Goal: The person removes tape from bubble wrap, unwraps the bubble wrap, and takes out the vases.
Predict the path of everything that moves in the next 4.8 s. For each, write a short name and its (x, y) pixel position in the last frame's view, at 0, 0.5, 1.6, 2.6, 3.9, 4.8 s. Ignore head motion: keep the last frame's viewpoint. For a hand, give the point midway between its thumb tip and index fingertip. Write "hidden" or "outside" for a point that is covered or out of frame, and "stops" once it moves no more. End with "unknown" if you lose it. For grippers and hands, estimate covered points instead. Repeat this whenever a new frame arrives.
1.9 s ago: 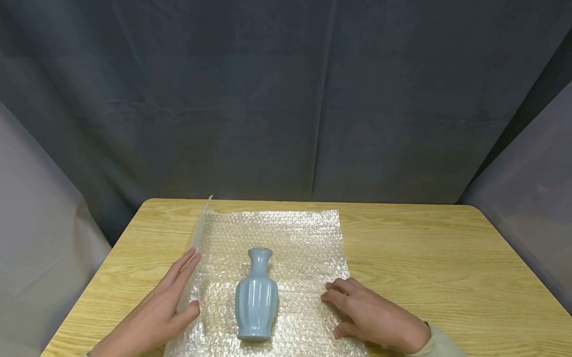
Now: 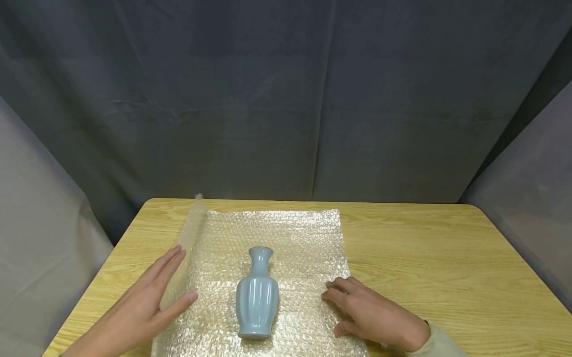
left hand: (203, 267) (199, 267) (192, 255) (195, 241) (228, 248) (244, 261)

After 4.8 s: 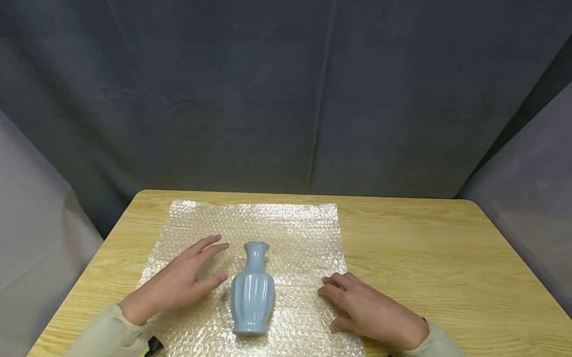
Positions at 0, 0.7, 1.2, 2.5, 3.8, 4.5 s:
left hand: (239, 257) (240, 269) (241, 271) (236, 276) stops

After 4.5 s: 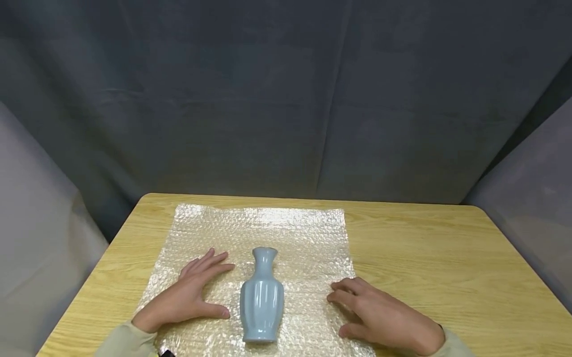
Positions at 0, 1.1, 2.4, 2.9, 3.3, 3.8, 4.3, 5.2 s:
right hand: (337, 312) (322, 298) (298, 292) (293, 281) (287, 278) (281, 272) (279, 266) (274, 266)

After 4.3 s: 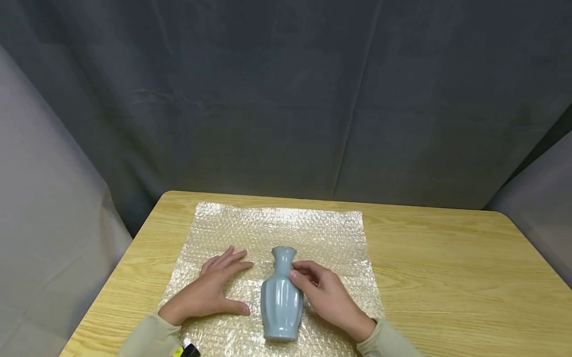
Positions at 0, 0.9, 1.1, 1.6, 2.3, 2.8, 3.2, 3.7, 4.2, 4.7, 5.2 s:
right hand: (298, 266) (293, 266) (290, 269) stops

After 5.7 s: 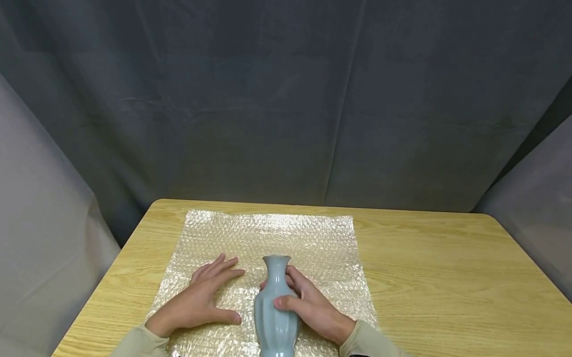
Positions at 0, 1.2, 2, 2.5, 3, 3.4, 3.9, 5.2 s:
pale blue ceramic vase: (276, 311) (276, 314) (273, 315) (272, 317) (272, 317) (272, 315) (275, 311) (281, 297)
right hand: (280, 281) (274, 292) (273, 301) (271, 302) (271, 301) (271, 301) (274, 299) (281, 285)

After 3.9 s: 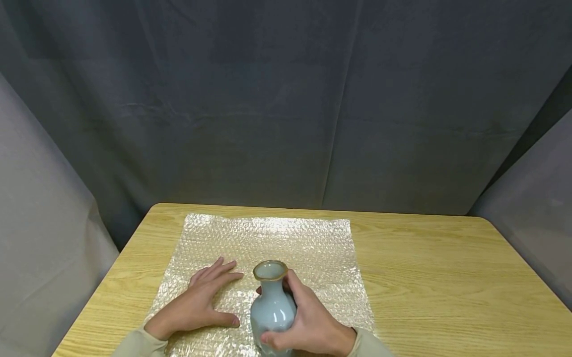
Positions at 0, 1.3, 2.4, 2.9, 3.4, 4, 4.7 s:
pale blue ceramic vase: (273, 312) (279, 299) (283, 293) stops
right hand: (272, 301) (279, 287) stops

